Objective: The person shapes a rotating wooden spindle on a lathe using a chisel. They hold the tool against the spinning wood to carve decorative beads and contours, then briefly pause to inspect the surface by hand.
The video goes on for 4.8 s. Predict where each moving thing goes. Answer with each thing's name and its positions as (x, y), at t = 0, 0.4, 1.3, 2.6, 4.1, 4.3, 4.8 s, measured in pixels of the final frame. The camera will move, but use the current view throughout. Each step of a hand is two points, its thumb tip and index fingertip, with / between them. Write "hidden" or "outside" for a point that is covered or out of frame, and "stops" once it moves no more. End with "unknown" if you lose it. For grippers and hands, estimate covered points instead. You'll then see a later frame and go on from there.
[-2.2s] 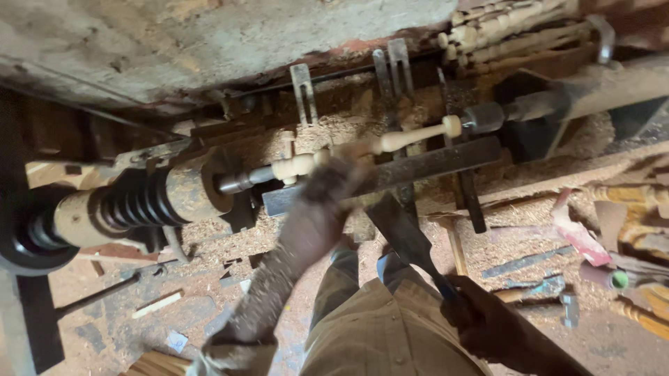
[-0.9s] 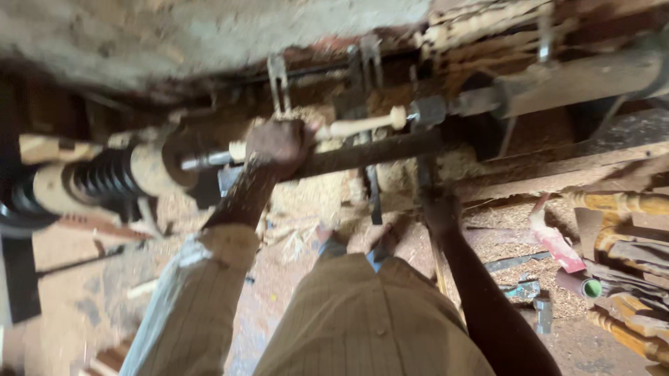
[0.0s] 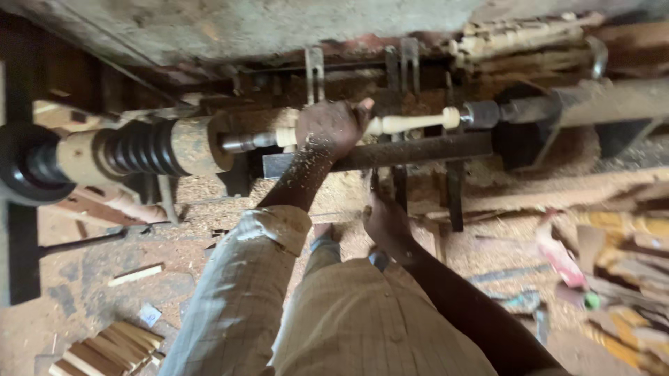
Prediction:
wide flat steel chisel: (380, 180) (392, 180) (374, 152) stops
reddish-brown sandpaper piece: hidden hidden hidden (322, 128) (311, 158) (309, 160) (304, 163)
left hand: (377, 100)/(345, 118) (364, 111)/(338, 137) (300, 301)/(285, 283) (313, 109)/(310, 106) (314, 158)/(312, 164) (316, 157)/(315, 163) (302, 153)/(309, 160)
right hand: (359, 198)/(363, 184) (377, 201)/(377, 179) (457, 183)/(462, 182) (320, 148)/(317, 123) (304, 184)/(305, 141) (304, 191)/(301, 159) (293, 184)/(293, 160)

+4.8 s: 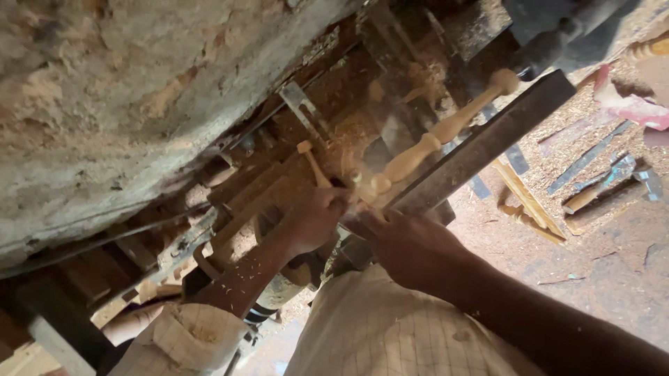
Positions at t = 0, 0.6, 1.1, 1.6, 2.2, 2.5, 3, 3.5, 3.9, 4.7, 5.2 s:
reddish-brown sandpaper piece: (358, 207) (368, 188) (369, 189) (382, 165) (386, 166) (387, 158) (383, 174) (394, 168) (393, 162) (399, 149) (375, 165)
left hand: (346, 197)/(351, 193) (384, 171)/(368, 157) (375, 173)/(375, 180) (398, 186)/(389, 155) (389, 171)/(392, 147) (380, 166)/(389, 148) (367, 166)/(384, 149) (365, 162)/(370, 154) (371, 136)/(380, 130) (376, 123)/(375, 109) (368, 155)/(362, 132)
right hand: (370, 241)/(352, 218) (357, 233)/(351, 201) (380, 224)/(361, 203) (400, 181)/(399, 163) (396, 184)/(414, 161) (401, 175)/(417, 177) (393, 209)/(382, 178) (415, 189)/(409, 183) (395, 181)/(405, 171) (399, 167)/(404, 157) (394, 204)/(380, 178)

